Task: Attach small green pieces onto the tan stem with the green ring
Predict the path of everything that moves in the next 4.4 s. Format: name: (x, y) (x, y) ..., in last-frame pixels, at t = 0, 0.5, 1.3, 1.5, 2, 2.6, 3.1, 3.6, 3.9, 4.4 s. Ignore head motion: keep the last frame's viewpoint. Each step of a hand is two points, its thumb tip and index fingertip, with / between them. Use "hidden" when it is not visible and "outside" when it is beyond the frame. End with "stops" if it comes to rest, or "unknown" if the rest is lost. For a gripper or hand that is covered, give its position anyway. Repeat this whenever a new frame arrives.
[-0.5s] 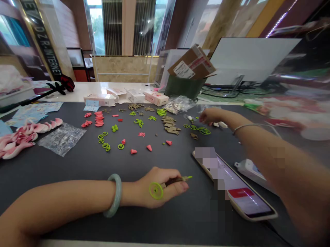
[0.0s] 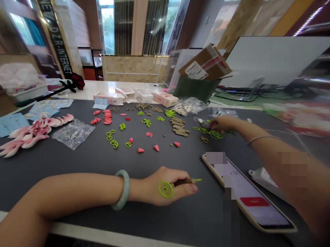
tan stem with green ring: (180, 183) (183, 185) (174, 202) (177, 208) (178, 209) (186, 222) (189, 228) (188, 227) (188, 229) (185, 230)
small green bud piece: (123, 126) (123, 126) (121, 126) (123, 125) (190, 126) (234, 226) (246, 238) (246, 236) (248, 239) hidden
left hand: (198, 189)/(184, 191) (200, 196)/(186, 195) (204, 206)/(196, 196) (208, 219)/(196, 207) (204, 215)/(196, 213) (210, 227)/(202, 229) outside/(204, 234) (227, 246)/(204, 232) outside/(205, 234) outside/(196, 235)
right hand: (207, 127)/(208, 126) (167, 114)/(167, 118) (120, 130)/(122, 127) (123, 128)/(124, 125) (186, 128)/(187, 129) (232, 222)/(220, 216) (248, 235)/(234, 225) (235, 226)/(229, 232) (238, 229)/(229, 234) (233, 233)/(221, 234)

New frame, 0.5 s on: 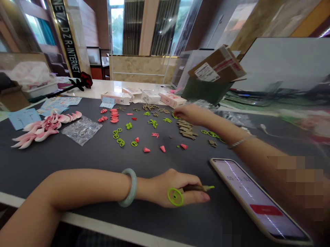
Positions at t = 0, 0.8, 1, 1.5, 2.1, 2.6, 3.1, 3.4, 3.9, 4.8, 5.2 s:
tan stem with green ring: (192, 188) (184, 204) (186, 210) (187, 211) (195, 224) (198, 231) (197, 229) (198, 231) (194, 232) (186, 235) (182, 233)
small green bud piece: (129, 125) (128, 126) (130, 125) (202, 129) (248, 233) (262, 246) (261, 244) (263, 246) hidden hidden hidden
left hand: (211, 200)/(195, 198) (216, 209)/(206, 200) (219, 222)/(206, 211) (215, 219)/(206, 217) (220, 232)/(212, 233) outside/(213, 238) outside/(214, 236) outside/(214, 238) outside/(205, 238) outside/(192, 239) (206, 244)/(189, 226)
right hand: (176, 116)/(175, 120) (127, 130)/(128, 127) (131, 127)/(131, 125) (198, 131)/(198, 131) (245, 228)/(232, 221) (262, 242)/(247, 231) (248, 233)/(241, 238) (251, 236)/(242, 240) (245, 239)/(233, 239) outside (224, 235)/outside

